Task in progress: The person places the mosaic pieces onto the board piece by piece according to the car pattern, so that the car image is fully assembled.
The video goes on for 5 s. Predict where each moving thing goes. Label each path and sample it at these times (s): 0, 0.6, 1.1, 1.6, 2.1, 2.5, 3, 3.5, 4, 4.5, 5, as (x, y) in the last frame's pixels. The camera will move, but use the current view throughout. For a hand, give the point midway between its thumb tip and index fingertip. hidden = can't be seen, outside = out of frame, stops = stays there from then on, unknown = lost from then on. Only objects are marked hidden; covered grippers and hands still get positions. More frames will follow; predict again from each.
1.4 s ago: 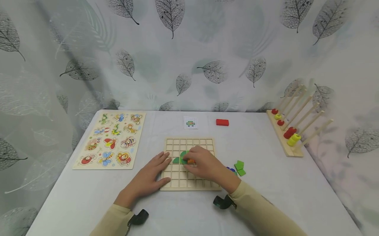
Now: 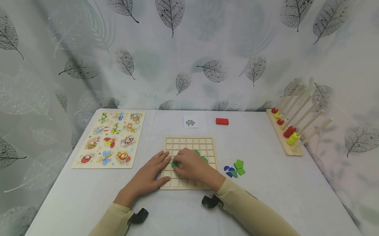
right hand: (175, 166) (176, 166) (176, 166) (178, 167) (179, 168) (181, 165) (186, 159) (196, 157) (210, 154) (224, 151) (234, 152)

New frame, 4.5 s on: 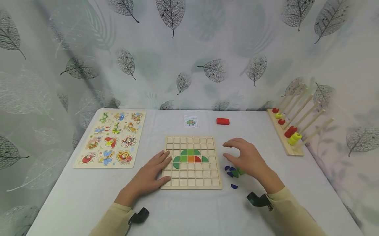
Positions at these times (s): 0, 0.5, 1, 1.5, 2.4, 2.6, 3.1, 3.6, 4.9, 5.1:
light green square piece: (238, 165) (238, 165) (238, 165) (238, 165) (239, 165) (238, 165) (239, 164) (238, 161) (225, 158) (223, 157)
right hand: (225, 151) (235, 152) (241, 156) (243, 161) (240, 166) (240, 166) (240, 165) (239, 164) (226, 160) (224, 159)

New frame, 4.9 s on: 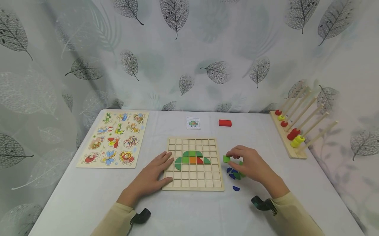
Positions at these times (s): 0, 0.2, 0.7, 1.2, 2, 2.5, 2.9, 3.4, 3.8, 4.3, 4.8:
light green square piece: (227, 159) (225, 158) (220, 157) (215, 157) (206, 158) (200, 158) (195, 160) (191, 161) (188, 162) (186, 163) (186, 165)
right hand: (228, 162) (226, 161) (222, 160) (217, 159) (208, 160) (202, 161) (197, 163) (193, 164) (190, 164) (187, 166) (187, 167)

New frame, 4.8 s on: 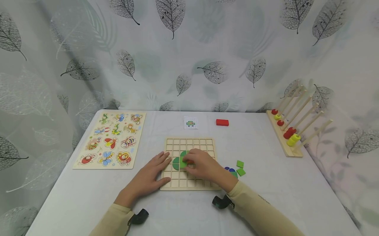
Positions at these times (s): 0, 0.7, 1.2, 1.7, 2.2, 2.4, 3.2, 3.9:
right hand: (184, 167) (185, 168) (185, 168) (184, 169) (185, 169) (185, 168) (189, 164) (199, 162)

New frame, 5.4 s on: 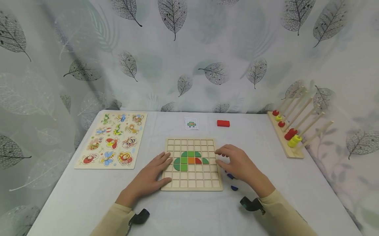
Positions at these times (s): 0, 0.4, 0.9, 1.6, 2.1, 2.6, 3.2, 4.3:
right hand: (217, 159) (223, 158) (235, 158) (243, 162) (243, 165) (243, 165) (242, 165) (241, 161)

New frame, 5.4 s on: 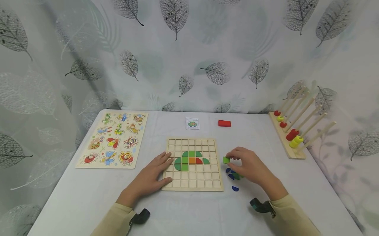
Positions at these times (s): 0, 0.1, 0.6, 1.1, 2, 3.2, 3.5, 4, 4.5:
light green square piece: (226, 160) (225, 160) (221, 160) (218, 160) (212, 161) (204, 161) (203, 161) (200, 162) (197, 162)
right hand: (228, 162) (226, 162) (223, 163) (219, 162) (214, 163) (207, 164) (205, 164) (202, 165) (200, 164)

